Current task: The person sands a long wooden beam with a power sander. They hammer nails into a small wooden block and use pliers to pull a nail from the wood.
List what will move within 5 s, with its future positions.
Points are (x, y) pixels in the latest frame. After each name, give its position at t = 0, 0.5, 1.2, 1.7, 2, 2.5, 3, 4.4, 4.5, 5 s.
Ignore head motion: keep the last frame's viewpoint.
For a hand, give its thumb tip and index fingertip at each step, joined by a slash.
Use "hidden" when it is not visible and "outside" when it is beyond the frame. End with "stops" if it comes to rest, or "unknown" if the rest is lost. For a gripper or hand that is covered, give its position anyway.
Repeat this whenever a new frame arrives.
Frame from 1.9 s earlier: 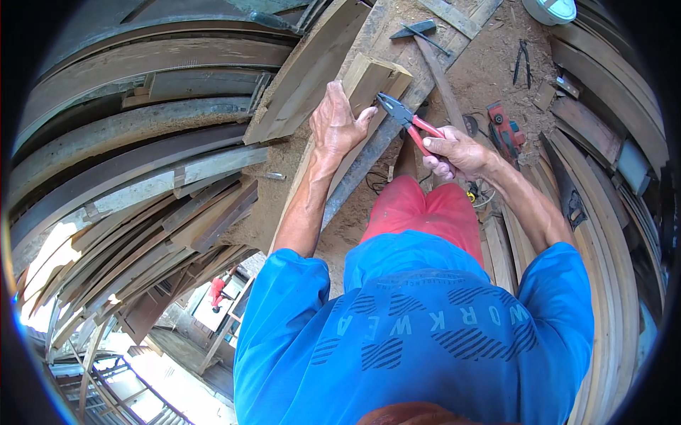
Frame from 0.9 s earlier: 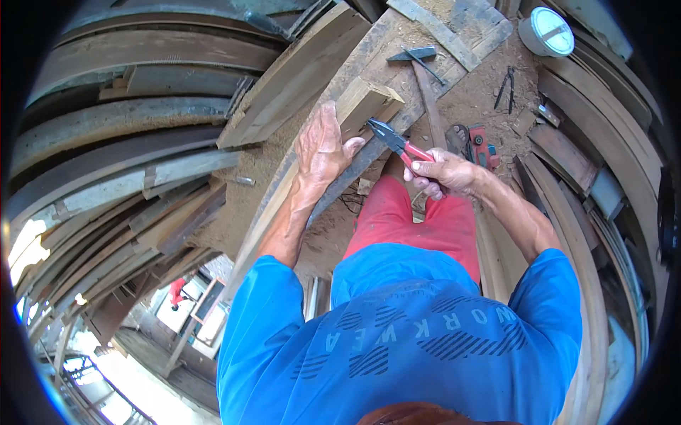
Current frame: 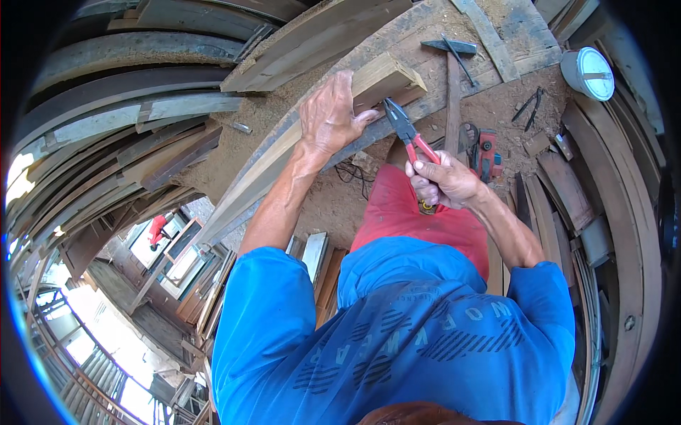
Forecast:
red-handled pliers: (413, 139) (415, 137) (411, 140) (428, 180) (417, 151) (402, 133) (407, 132) (404, 141) (407, 140) (402, 142)
right hand: (417, 160)/(415, 174) (415, 155)/(411, 170) (408, 162)/(414, 171) (429, 198)/(430, 197) (417, 177)/(417, 168) (414, 160)/(404, 150) (414, 144)/(406, 147) (407, 153)/(402, 174) (405, 154)/(405, 171) (405, 154)/(397, 176)

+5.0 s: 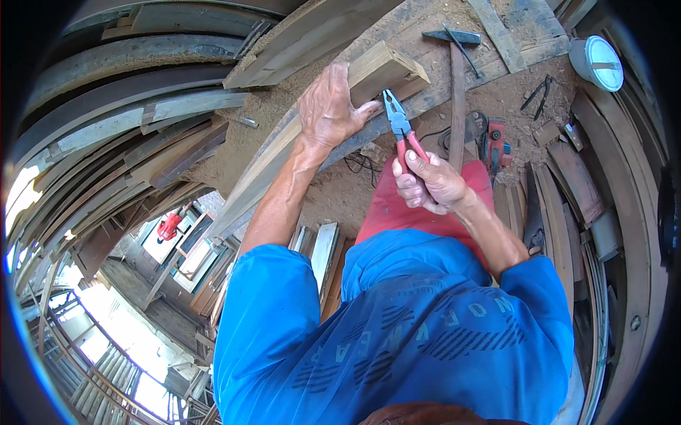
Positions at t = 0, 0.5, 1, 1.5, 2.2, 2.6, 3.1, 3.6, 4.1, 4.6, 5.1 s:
red-handled pliers: (405, 137) (416, 133) (411, 137) (412, 134) (407, 138) (406, 139) (407, 138) (411, 137) (423, 135) (409, 133) (410, 133)
right hand: (409, 149)/(402, 171) (412, 150)/(412, 166) (411, 150)/(411, 170) (413, 143)/(401, 157) (403, 148)/(400, 167) (403, 150)/(398, 167) (401, 151)/(400, 168) (404, 150)/(406, 165) (423, 151)/(408, 145) (410, 152)/(398, 149) (400, 153)/(405, 161)

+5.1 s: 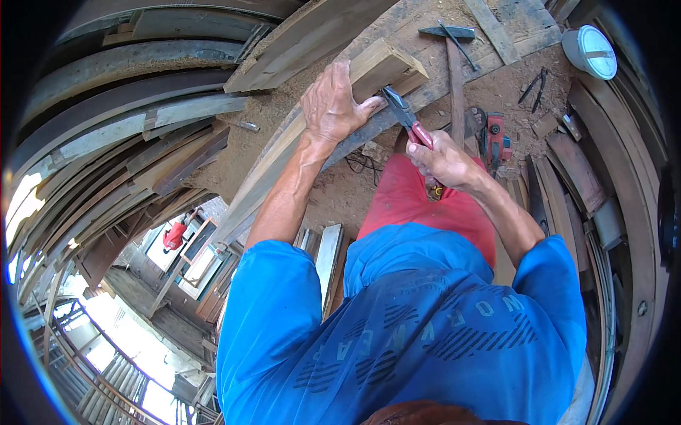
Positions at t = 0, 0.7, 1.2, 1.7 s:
red-handled pliers: (414, 127) (412, 131) (471, 110) outside
right hand: (404, 147)/(410, 156) (401, 157)/(405, 161) (464, 131)/(460, 126) (513, 24)/outside

